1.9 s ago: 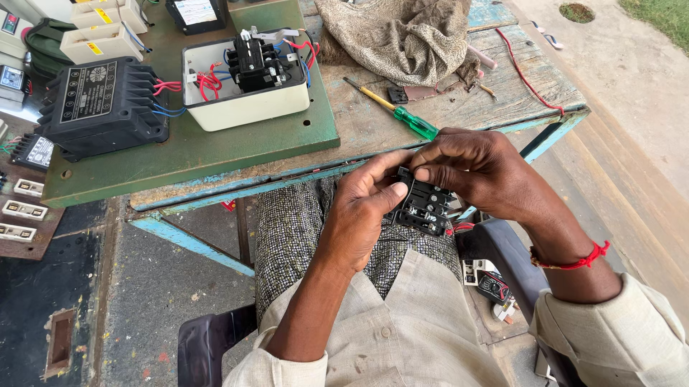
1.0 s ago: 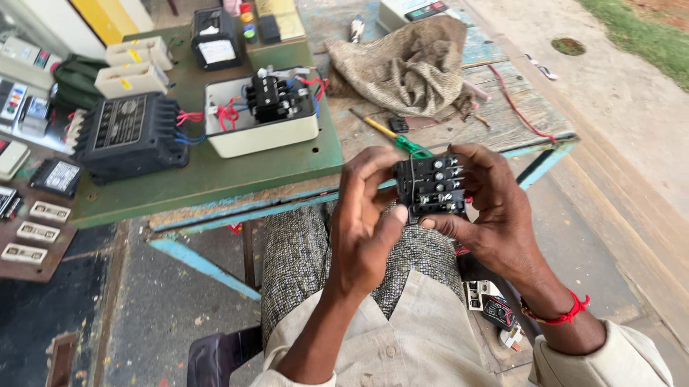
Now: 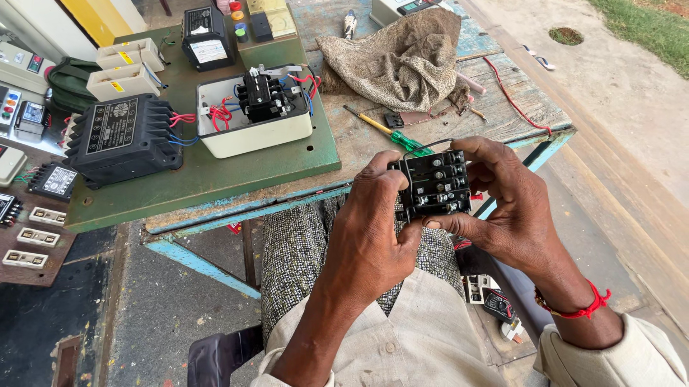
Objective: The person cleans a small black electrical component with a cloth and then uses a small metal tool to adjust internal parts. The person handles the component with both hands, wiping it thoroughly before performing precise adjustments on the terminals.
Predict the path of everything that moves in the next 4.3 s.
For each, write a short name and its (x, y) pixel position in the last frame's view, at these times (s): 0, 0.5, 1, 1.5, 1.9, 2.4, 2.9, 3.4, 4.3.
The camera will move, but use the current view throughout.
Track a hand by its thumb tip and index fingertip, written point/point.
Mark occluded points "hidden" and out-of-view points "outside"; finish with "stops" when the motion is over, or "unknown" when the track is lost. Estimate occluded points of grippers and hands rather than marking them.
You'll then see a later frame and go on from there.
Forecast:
black overload relay with red button and wire: (433, 185) (432, 186) (432, 185) (432, 187) (431, 188) (423, 182) (421, 182) (415, 182) (358, 174)
left hand: (419, 224)/(404, 180) (419, 225)/(401, 183) (416, 223)/(402, 183) (418, 222)/(405, 186) (417, 221)/(403, 187) (424, 213)/(393, 179) (422, 215)/(393, 182) (421, 218)/(394, 189) (388, 195)/(338, 165)
right hand: (434, 226)/(458, 146) (431, 226)/(455, 148) (431, 227)/(456, 148) (432, 228)/(455, 149) (429, 232)/(453, 149) (471, 191)/(454, 146) (492, 166)/(444, 142) (468, 182)/(439, 142) (366, 209)/(399, 187)

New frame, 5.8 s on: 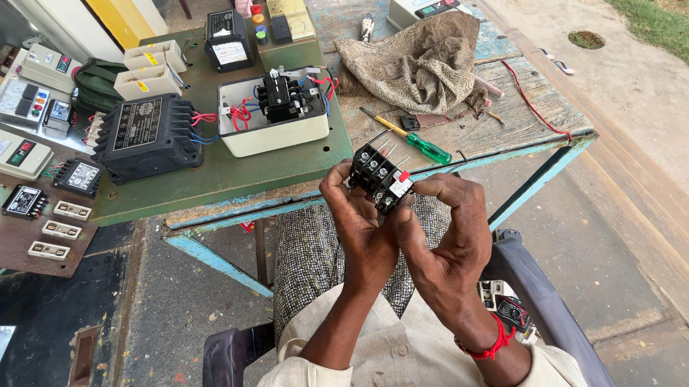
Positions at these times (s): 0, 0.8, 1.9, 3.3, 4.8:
black overload relay with red button and wire: (379, 180) (381, 182) (382, 189) (377, 185) (453, 196)
left hand: (412, 199)/(356, 164) (415, 202)/(354, 165) (418, 215)/(355, 169) (409, 197)/(350, 157) (441, 228)/(425, 183)
right hand: (403, 210)/(421, 189) (408, 208)/(419, 198) (412, 214)/(420, 206) (430, 207)/(419, 197) (527, 209)/(436, 189)

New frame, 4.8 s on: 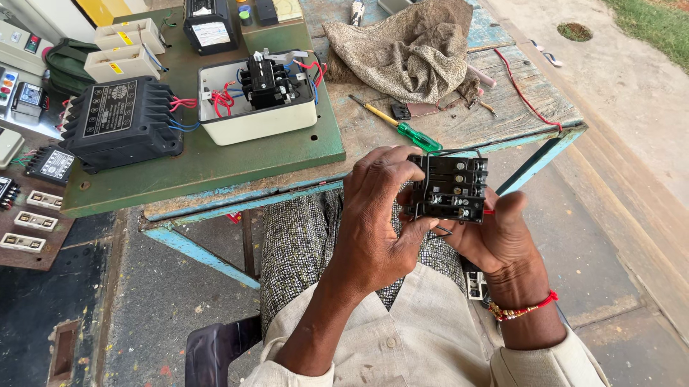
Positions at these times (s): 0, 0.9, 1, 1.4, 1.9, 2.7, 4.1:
black overload relay with red button and wire: (449, 188) (444, 189) (444, 190) (443, 190) (441, 186) (443, 187) (387, 175)
left hand: (436, 222)/(420, 175) (431, 222)/(416, 179) (432, 222)/(417, 180) (435, 221)/(413, 182) (436, 219)/(405, 172) (438, 224)/(408, 178) (426, 201)/(372, 161)
right hand: (524, 203)/(430, 181) (505, 182)/(434, 178) (503, 180)/(436, 176) (504, 182)/(430, 176) (498, 173)/(429, 179) (528, 190)/(418, 183) (405, 209)/(427, 198)

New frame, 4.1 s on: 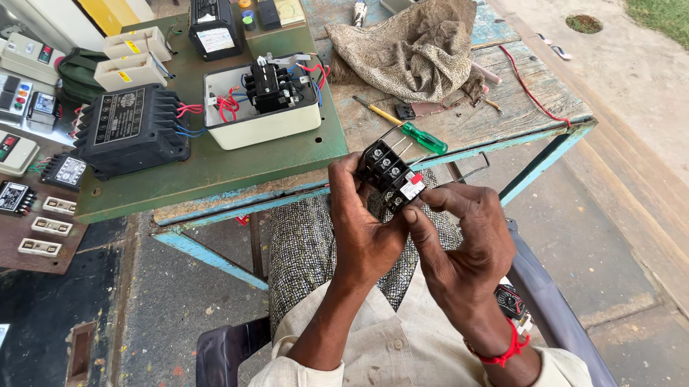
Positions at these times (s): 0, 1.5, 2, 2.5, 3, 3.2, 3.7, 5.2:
black overload relay with red button and wire: (390, 175) (411, 185) (415, 186) (398, 173) (399, 176) (398, 176) (410, 183) (445, 191)
left hand: (429, 201)/(374, 161) (415, 209)/(392, 149) (422, 214)/(401, 147) (428, 201)/(377, 143) (420, 199)/(376, 144) (409, 202)/(376, 145) (420, 208)/(391, 139) (439, 223)/(410, 185)
right hand: (408, 209)/(430, 198) (446, 191)/(431, 174) (447, 196)/(419, 192) (412, 215)/(434, 192) (409, 215)/(435, 193) (409, 214)/(433, 194) (449, 196)/(453, 149) (493, 180)/(453, 169)

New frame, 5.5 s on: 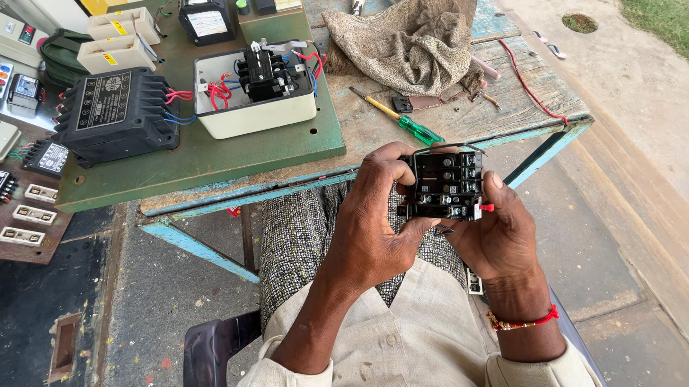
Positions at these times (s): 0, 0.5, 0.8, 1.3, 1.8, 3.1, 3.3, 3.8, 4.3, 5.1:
black overload relay with red button and wire: (445, 185) (444, 184) (444, 183) (443, 185) (440, 195) (415, 206) (415, 205) (409, 202) (405, 200) (415, 219)
left hand: (438, 218)/(411, 178) (441, 217)/(409, 178) (439, 219)/(409, 177) (439, 220)/(410, 182) (409, 189)/(405, 170) (393, 197)/(387, 198) (393, 195)/(388, 194) (429, 220)/(423, 177) (418, 211)/(421, 173) (430, 238)/(425, 175)
right hand: (495, 175)/(451, 165) (505, 176)/(452, 160) (507, 175)/(449, 159) (506, 175)/(447, 159) (483, 185)/(435, 154) (437, 205)/(413, 183) (438, 205)/(414, 185) (425, 197)/(416, 182) (435, 189)/(420, 188) (441, 189)/(426, 189)

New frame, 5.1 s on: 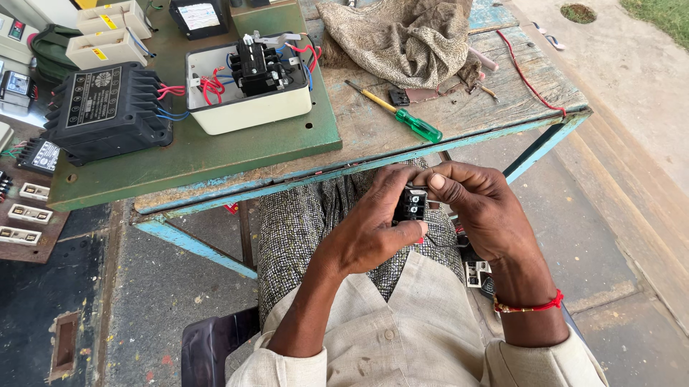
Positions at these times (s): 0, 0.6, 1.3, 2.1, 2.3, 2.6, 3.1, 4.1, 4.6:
black overload relay with red button and wire: (410, 211) (410, 209) (411, 205) (370, 167) (373, 167) (378, 171) (375, 171) (371, 170) (345, 146)
left hand: (424, 229)/(420, 166) (422, 229)/(422, 169) (429, 222)/(421, 179) (361, 162)/(358, 132) (371, 164)/(369, 139) (380, 167)/(375, 144) (380, 170)/(373, 140) (380, 166)/(369, 149) (349, 137)/(339, 122)
right hand: (435, 180)/(421, 181) (455, 169)/(425, 178) (432, 181)/(428, 181) (421, 186)/(419, 173) (420, 173)/(418, 171) (416, 172)/(408, 168) (463, 148)/(440, 145) (447, 152)/(432, 138) (452, 87)/(445, 80)

